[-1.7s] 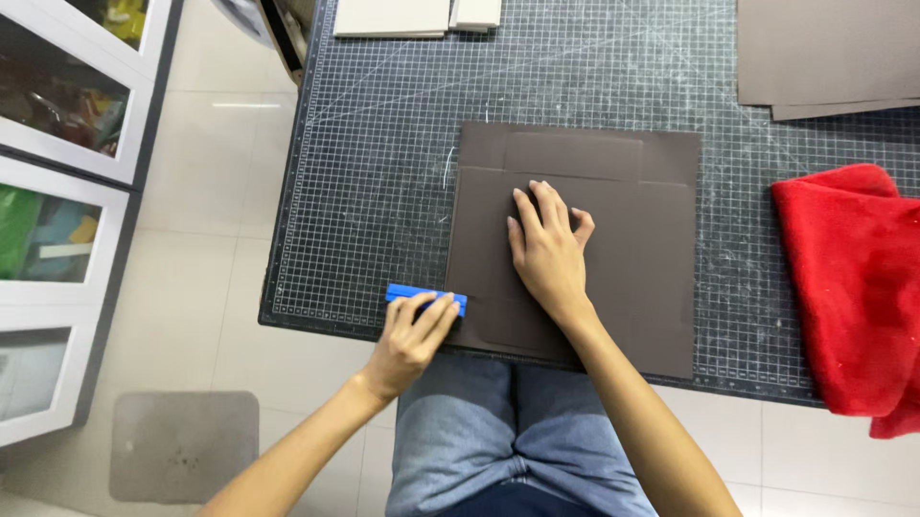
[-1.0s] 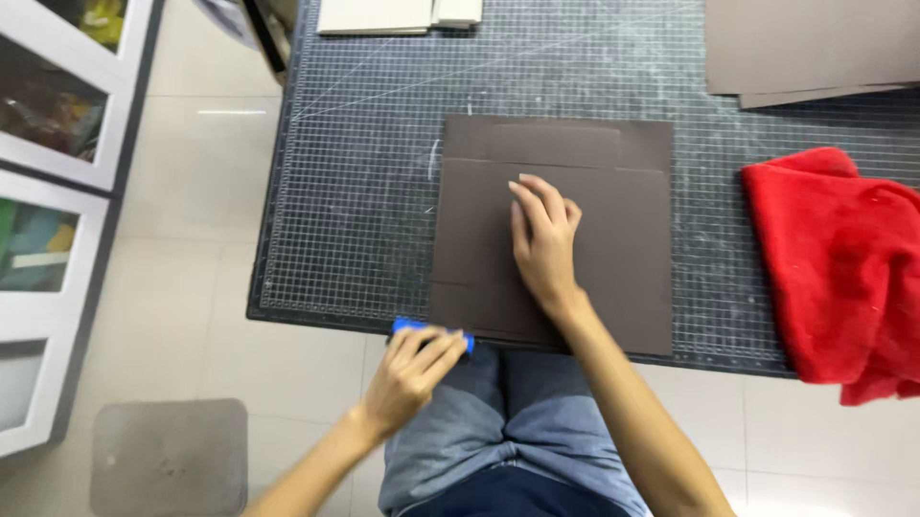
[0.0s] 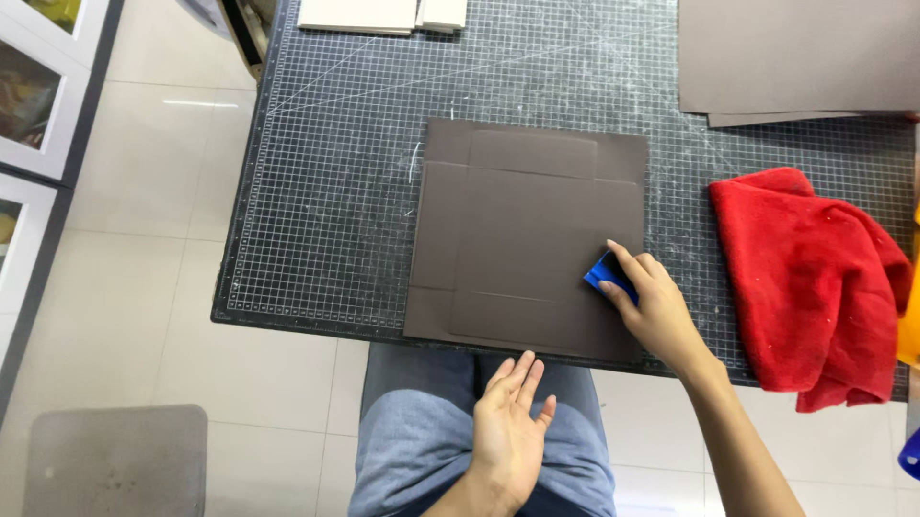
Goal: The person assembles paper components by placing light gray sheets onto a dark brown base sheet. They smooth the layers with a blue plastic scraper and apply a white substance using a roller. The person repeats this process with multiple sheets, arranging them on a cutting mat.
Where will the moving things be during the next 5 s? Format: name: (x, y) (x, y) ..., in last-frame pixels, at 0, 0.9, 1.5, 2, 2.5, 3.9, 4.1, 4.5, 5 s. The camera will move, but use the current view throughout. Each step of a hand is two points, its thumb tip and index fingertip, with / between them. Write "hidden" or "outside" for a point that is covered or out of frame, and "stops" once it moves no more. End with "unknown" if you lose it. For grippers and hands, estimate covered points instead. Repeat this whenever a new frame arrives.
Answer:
blue plastic scraper: (608, 274) (540, 286) (449, 279) (561, 300) (449, 277) (488, 162) (511, 176) (565, 209) (467, 172)
dark brown sheet with raised panels: (526, 238) (536, 237) (538, 239) (534, 244) (541, 234) (534, 239) (536, 238) (516, 201) (540, 201)
left hand: (514, 376)/(514, 354) (532, 329)/(557, 350) (518, 336)/(543, 356) (518, 328)/(548, 362) (532, 337)/(538, 352) (527, 135)/(523, 128) (524, 130)/(517, 123) (423, 198)/(412, 194) (498, 302)/(444, 237)
right hand: (604, 287)/(610, 243) (543, 297)/(533, 269) (459, 286)/(445, 251) (569, 312)/(563, 284) (454, 283)/(441, 254) (517, 191)/(497, 163) (458, 173)/(437, 152) (559, 221)/(567, 179) (476, 178)/(461, 146)

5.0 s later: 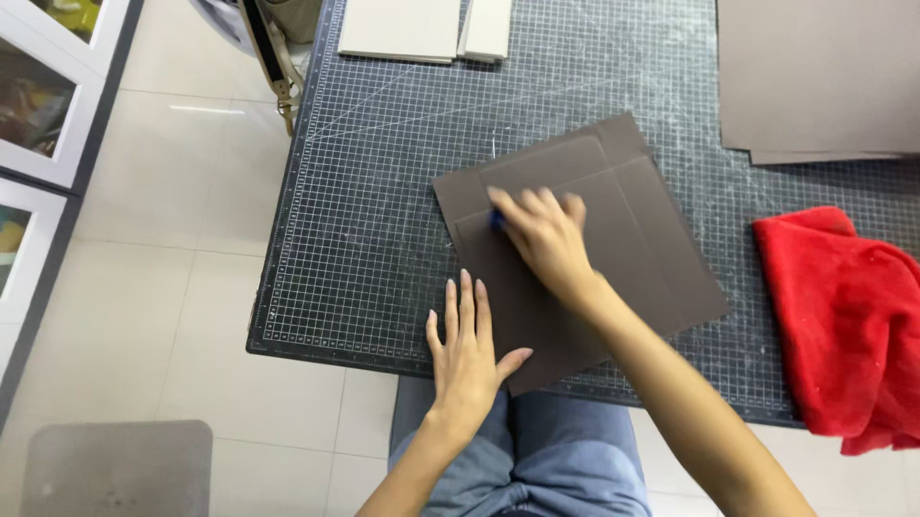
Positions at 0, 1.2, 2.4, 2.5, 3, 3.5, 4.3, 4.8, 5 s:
blue plastic scraper: (499, 220) hidden (625, 236) (616, 178) (601, 170) (609, 179) (587, 143) (644, 244) (538, 333)
left hand: (527, 352)/(474, 284) (527, 352)/(456, 285) (608, 337)/(575, 273) (608, 337)/(577, 273) (604, 337)/(574, 272) (605, 338)/(572, 275) (538, 371)/(485, 291) (536, 380)/(479, 293) (530, 378)/(478, 290)
right hand: (508, 225)/(495, 194) (502, 305)/(479, 281) (632, 244)/(626, 213) (619, 190)/(617, 158) (606, 187)/(600, 161) (616, 189)/(612, 154) (568, 154)/(588, 134) (632, 256)/(656, 218) (569, 327)/(573, 289)

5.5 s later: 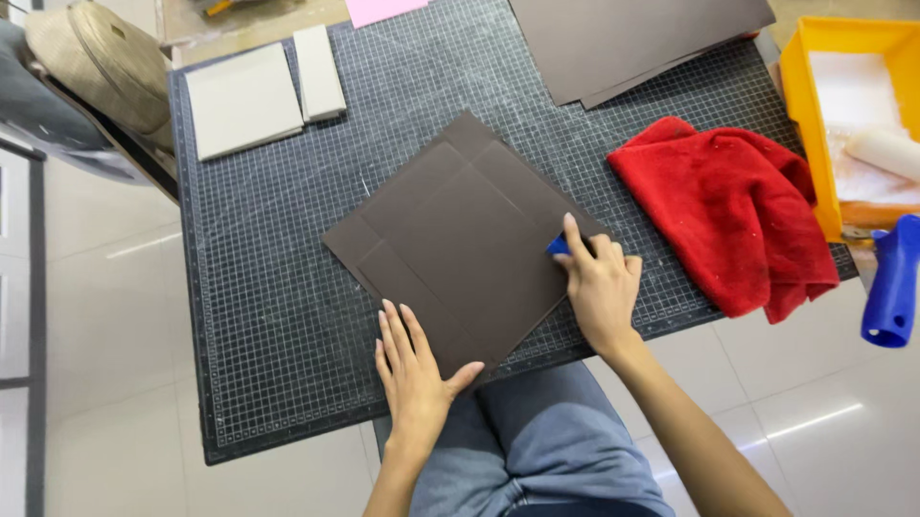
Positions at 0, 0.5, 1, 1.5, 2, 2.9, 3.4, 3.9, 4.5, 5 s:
blue plastic scraper: (562, 246) (427, 255) (351, 226) (386, 198) (357, 252) (395, 238) (392, 234) (382, 237) (472, 158) (476, 151)
left hand: (482, 366)/(400, 311) (483, 367)/(401, 311) (488, 373)/(401, 312) (489, 365)/(389, 328) (487, 357)/(383, 331) (484, 369)/(389, 328) stops
right hand: (547, 261)/(551, 224) (449, 262)/(447, 234) (372, 215)/(355, 188) (398, 230)/(364, 214) (379, 255)/(344, 245) (416, 247)/(380, 234) (410, 242)/(377, 229) (396, 241)/(358, 231) (484, 165)/(464, 142) (485, 162)/(456, 139)

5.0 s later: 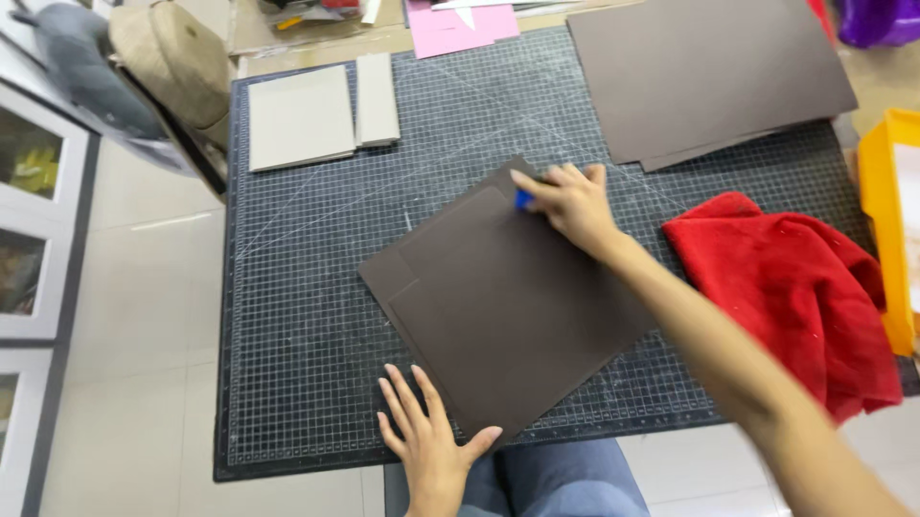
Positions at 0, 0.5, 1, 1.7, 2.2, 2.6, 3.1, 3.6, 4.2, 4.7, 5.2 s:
blue plastic scraper: (525, 198) (427, 227) (485, 200) hidden hidden (532, 246) (514, 161) (492, 167) (527, 266) (483, 413) (474, 392)
right hand: (532, 209)/(507, 184) (460, 233)/(441, 201) (491, 214)/(478, 187) (420, 278)/(386, 255) (416, 254)/(387, 221) (540, 239)/(518, 223) (518, 183)/(501, 152) (508, 169)/(497, 139) (548, 281)/(532, 236) (509, 400)/(467, 389) (484, 404)/(444, 400)

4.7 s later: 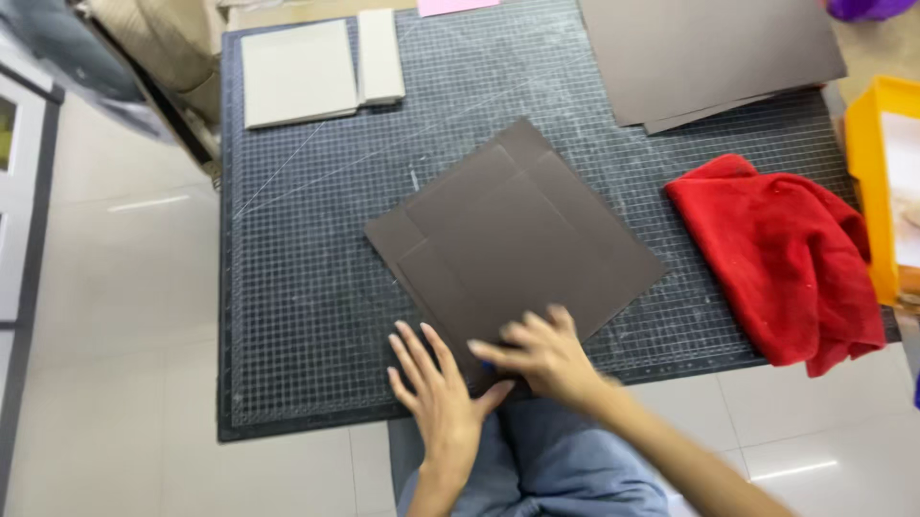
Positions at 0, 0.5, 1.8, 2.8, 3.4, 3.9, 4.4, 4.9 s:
blue plastic scraper: (492, 363) (482, 344) (700, 206) (691, 232) stops
dark brown sheet with raised panels: (513, 256) (513, 256) (513, 256) outside outside stops
stack of light gray square boards: (299, 73) (299, 73) (299, 73) (299, 73) (299, 73) (298, 75) (284, 80) (519, 292)
right hand: (519, 349)/(479, 337) (493, 353)/(456, 349) (683, 219)/(696, 192) outside (604, 66)/(606, 62) (530, 130)/(526, 117) (537, 128)/(533, 117) (575, 282)/(586, 231)

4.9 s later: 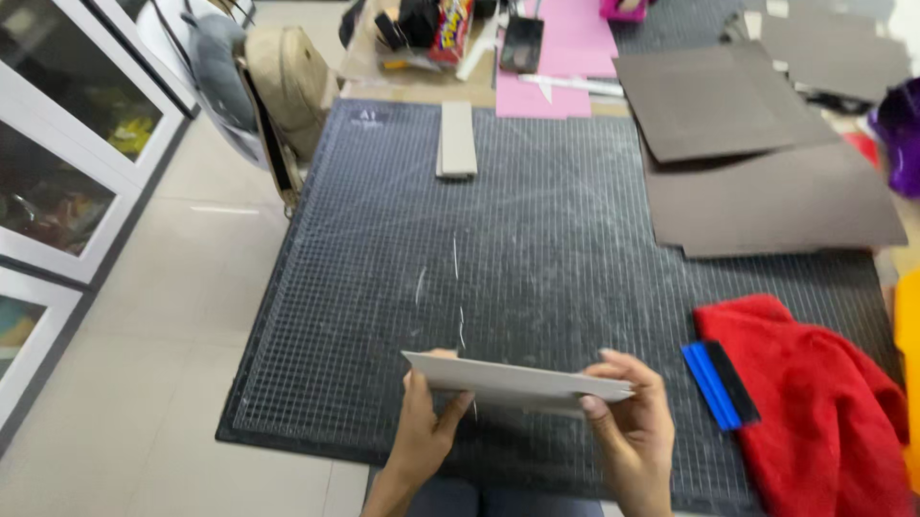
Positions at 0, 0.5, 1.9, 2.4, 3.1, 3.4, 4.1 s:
stack of light gray square boards: (517, 382) (535, 442) (521, 455) (540, 380) (381, 142) stops
light gray square board: hidden hidden hidden (507, 468) (503, 393) (408, 314) (369, 266)
left hand: (468, 386)/(449, 347) (487, 422)/(476, 385) (485, 418)/(481, 372) (471, 448)/(463, 386) (432, 379)/(424, 362) (389, 363)/(383, 349) (321, 291)/(316, 281)
right hand: (576, 389)/(599, 343) (613, 477)/(582, 430) (572, 494)/(546, 448) (584, 375)/(592, 344) (433, 175)/(443, 181) (493, 311)/(480, 316) (628, 370)/(622, 360)

